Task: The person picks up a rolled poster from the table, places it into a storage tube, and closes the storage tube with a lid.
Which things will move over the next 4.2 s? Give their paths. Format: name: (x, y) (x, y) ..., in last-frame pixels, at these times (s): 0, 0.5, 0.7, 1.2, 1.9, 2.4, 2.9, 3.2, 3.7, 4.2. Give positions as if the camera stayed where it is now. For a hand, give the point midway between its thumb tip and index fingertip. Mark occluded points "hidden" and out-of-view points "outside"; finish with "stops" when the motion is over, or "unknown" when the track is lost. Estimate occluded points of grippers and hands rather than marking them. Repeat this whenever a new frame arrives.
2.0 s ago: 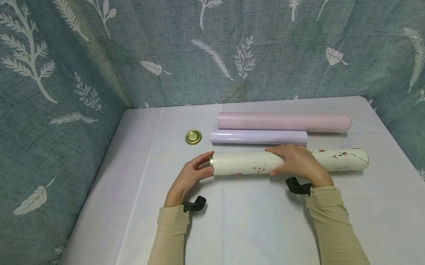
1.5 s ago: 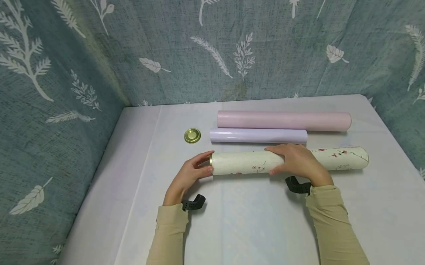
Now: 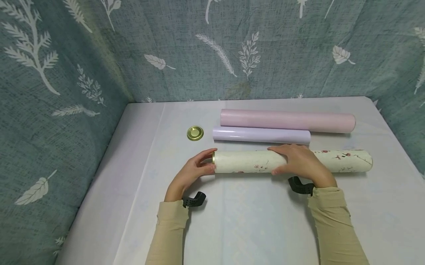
glossy lavender-white rolled poster: (262, 135) (262, 135) (262, 135) (262, 135) (262, 135) (262, 135) (262, 135) (262, 135) (260, 138) (255, 141)
left hand: (210, 158) (209, 157) (209, 157) (211, 161) (209, 156) (207, 151) (207, 138) (206, 135) (210, 139) (206, 140)
right hand: (264, 160) (263, 160) (262, 160) (263, 163) (269, 143) (272, 137) (274, 143) (279, 142) (273, 124) (258, 121)

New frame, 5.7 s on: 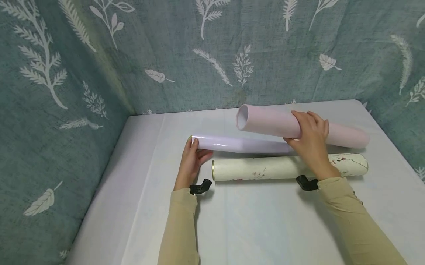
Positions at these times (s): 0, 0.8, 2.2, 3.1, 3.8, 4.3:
pink storage tube: (303, 128) (304, 141) (309, 138) stops
glossy lavender-white rolled poster: (244, 146) (231, 146) (218, 144) (213, 143) (211, 144) (209, 144)
right hand: (281, 127) (278, 140) (281, 137) (281, 138) unknown

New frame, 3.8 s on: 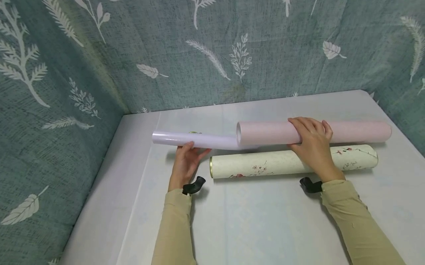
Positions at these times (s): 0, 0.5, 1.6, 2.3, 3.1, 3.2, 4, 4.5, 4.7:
glossy lavender-white rolled poster: (207, 141) (204, 141) (186, 139) (181, 139) (190, 136) (192, 136) (195, 136) (201, 136) (201, 136)
left hand: (189, 139) (190, 137) (170, 137) (160, 138) (172, 135) (173, 136) (165, 134) (163, 133) (159, 135)

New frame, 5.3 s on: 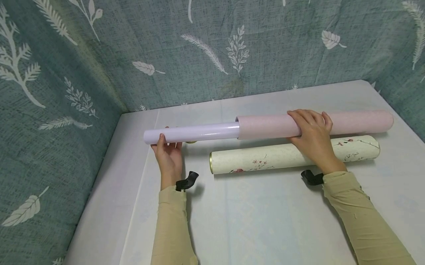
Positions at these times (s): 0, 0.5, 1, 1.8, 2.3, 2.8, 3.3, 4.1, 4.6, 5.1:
glossy lavender-white rolled poster: (201, 132) (202, 132) (203, 132) (205, 131) (208, 131) (209, 131) (212, 130) (216, 130) (220, 130) (225, 130)
left hand: (155, 133) (156, 133) (156, 132) (157, 129) (160, 128) (159, 129) (162, 127) (168, 126) (173, 126) (178, 126)

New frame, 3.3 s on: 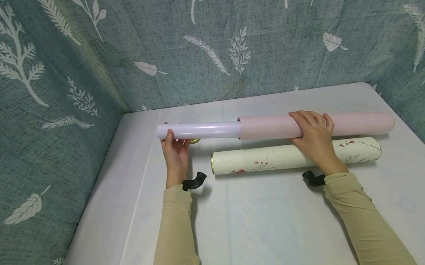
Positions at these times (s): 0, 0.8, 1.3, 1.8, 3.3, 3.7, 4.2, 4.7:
glossy lavender-white rolled poster: (213, 130) (218, 130) (222, 130) (227, 130) (234, 129) (236, 129) (239, 129) (242, 129)
left hand: (164, 127) (170, 126) (175, 126) (180, 126) (185, 124) (185, 124) (185, 124) (190, 126)

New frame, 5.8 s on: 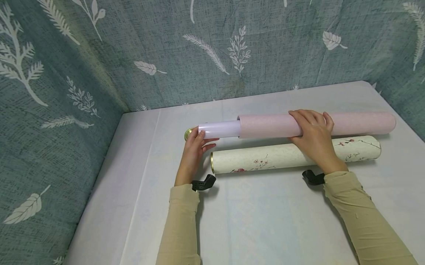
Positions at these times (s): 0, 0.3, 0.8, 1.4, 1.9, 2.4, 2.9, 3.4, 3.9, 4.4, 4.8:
glossy lavender-white rolled poster: (253, 128) (254, 128) (257, 128) (260, 127) (260, 127) (260, 126) (264, 126) (267, 128) (268, 127) stops
left hand: (201, 129) (202, 129) (204, 128) (204, 127) (204, 133) (205, 132) (208, 134) (211, 136) (210, 136) (213, 137) (214, 138)

